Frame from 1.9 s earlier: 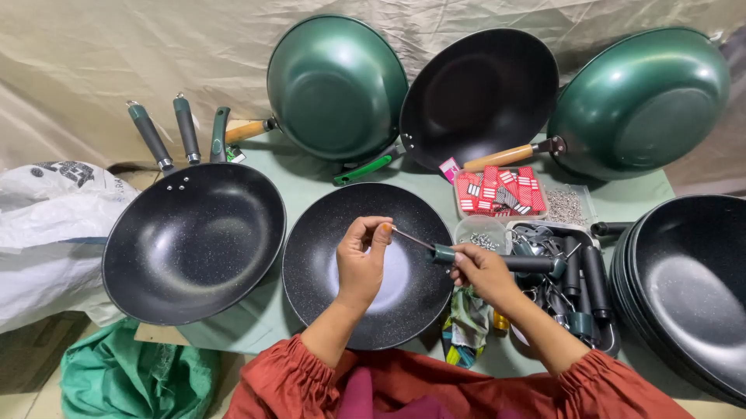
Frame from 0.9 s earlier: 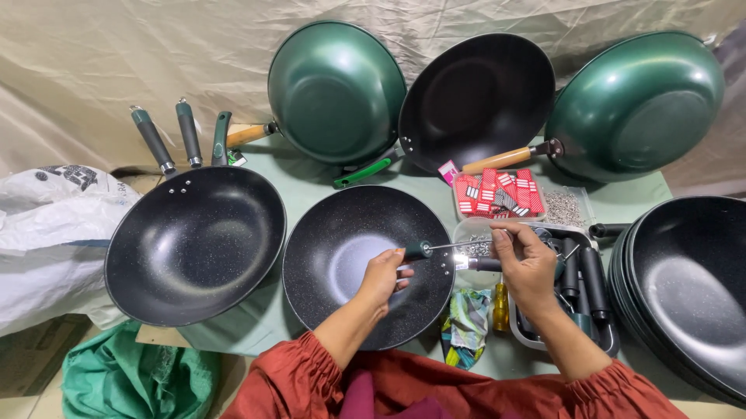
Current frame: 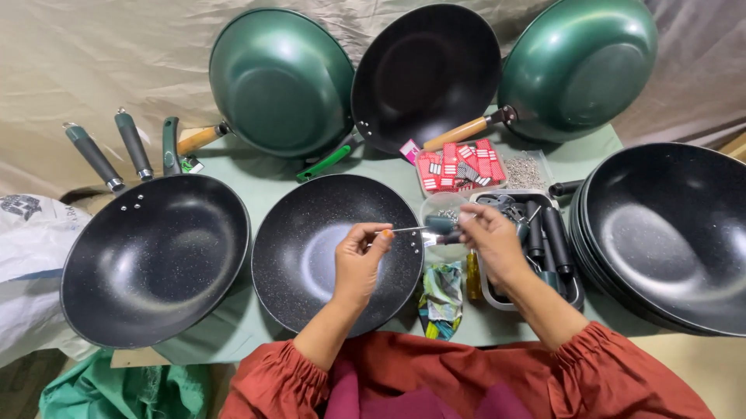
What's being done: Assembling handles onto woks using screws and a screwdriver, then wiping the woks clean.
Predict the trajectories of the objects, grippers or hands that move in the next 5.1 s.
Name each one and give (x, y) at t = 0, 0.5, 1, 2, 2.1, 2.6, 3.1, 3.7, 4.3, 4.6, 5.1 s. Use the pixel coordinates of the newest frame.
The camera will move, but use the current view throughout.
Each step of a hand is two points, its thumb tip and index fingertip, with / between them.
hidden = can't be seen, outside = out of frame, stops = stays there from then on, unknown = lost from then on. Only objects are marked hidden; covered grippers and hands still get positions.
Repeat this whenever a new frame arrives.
dark green handle end cap: (441, 225) (519, 222) (595, 224) (538, 213) (518, 218) (509, 220) (504, 222) (510, 219) (506, 221) (513, 217) (505, 219)
long metal eye bolt: (415, 229) (499, 221) (566, 226) (559, 209) (541, 209) (530, 216) stops
left hand: (390, 231)/(389, 229) (475, 226)/(474, 220) (501, 247)/(490, 217) (449, 244)/(443, 227) (448, 243)/(441, 227) stops
right hand: (461, 215)/(460, 204) (540, 210)/(543, 203) (619, 220)/(635, 206) (554, 205)/(562, 189) (531, 207)/(533, 195) (516, 216)/(519, 203) (514, 215)/(516, 207) (515, 220)/(517, 205) (524, 211)/(520, 206) (518, 222)/(522, 201) (515, 215)/(522, 206)

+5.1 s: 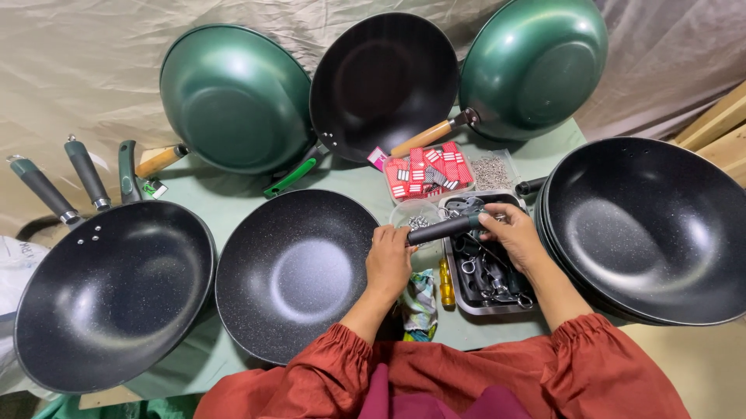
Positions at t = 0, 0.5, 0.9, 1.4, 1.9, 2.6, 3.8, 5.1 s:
right hand: (481, 217)/(487, 207) (477, 230)/(479, 207) (478, 238)/(480, 210) (475, 242)/(473, 206) (475, 241)/(473, 208) (481, 234)/(476, 209) (477, 230)/(475, 210) (481, 227)/(483, 211)

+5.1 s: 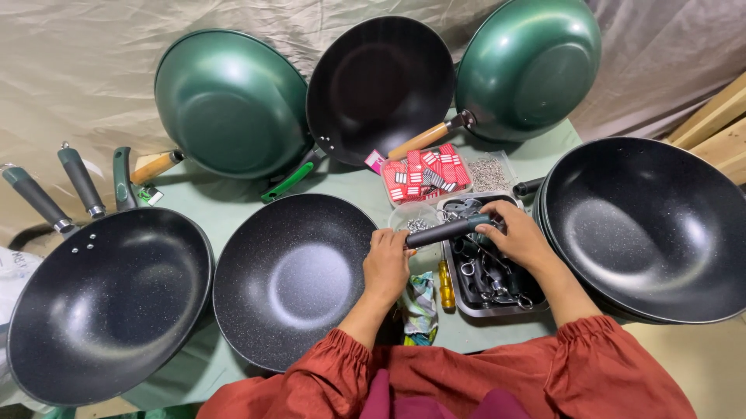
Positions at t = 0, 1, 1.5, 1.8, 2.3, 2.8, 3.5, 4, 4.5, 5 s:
left hand: (414, 251)/(406, 236) (415, 251)/(405, 236) (414, 251)/(406, 236) (413, 251)/(404, 235) (412, 256)/(404, 237) (409, 255)/(400, 237) (405, 281)/(394, 250) (403, 285)/(398, 256) stops
right hand: (478, 228)/(480, 211) (480, 223)/(483, 211) (502, 211)/(498, 207) (498, 212)/(494, 210) (499, 212)/(493, 209) (497, 216)/(493, 213) (509, 217)/(505, 213) (508, 223)/(504, 220) stops

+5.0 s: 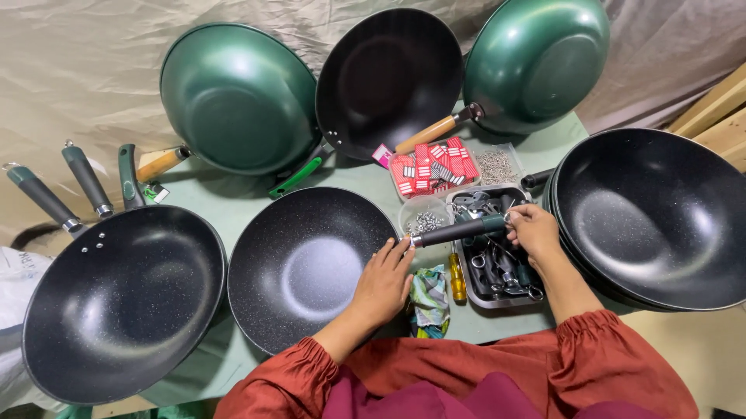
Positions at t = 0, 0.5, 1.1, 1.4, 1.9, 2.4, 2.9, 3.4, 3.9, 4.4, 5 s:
right hand: (513, 214)/(509, 211) (512, 216)/(508, 213) (510, 217)/(504, 213) (514, 217)/(501, 209) (507, 228)/(501, 206) (503, 231)/(494, 212) (506, 223)/(497, 210) (507, 222)/(499, 211) (509, 216)/(497, 208) (510, 215)/(503, 205) (510, 208)/(502, 219)

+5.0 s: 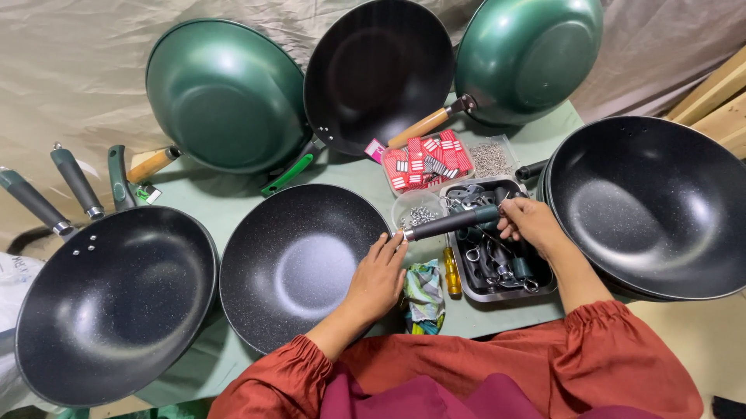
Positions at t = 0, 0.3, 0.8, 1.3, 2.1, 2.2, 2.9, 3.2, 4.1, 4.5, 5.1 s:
right hand: (506, 200)/(499, 212) (503, 203)/(503, 199) (502, 204)/(501, 207) (499, 207)/(499, 196) (498, 203)/(497, 209) (497, 203)/(494, 204) (501, 207)/(494, 210) (498, 209)/(497, 203) (499, 213)/(496, 208) (503, 213)/(499, 219) (499, 219)/(496, 206)

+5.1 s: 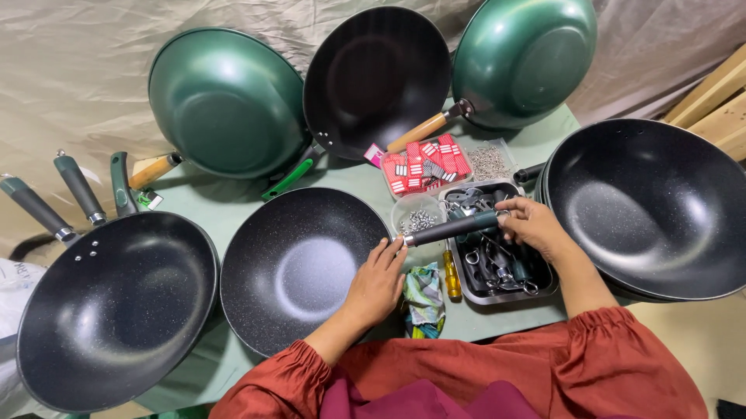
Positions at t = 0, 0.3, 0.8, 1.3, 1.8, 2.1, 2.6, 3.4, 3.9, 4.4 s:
right hand: (500, 221)/(498, 208) (503, 214)/(500, 217) (505, 211)/(504, 207) (502, 209)/(502, 219) (505, 218)/(500, 205) (503, 207)/(499, 219) (507, 220)/(503, 204) (501, 209)/(502, 204) stops

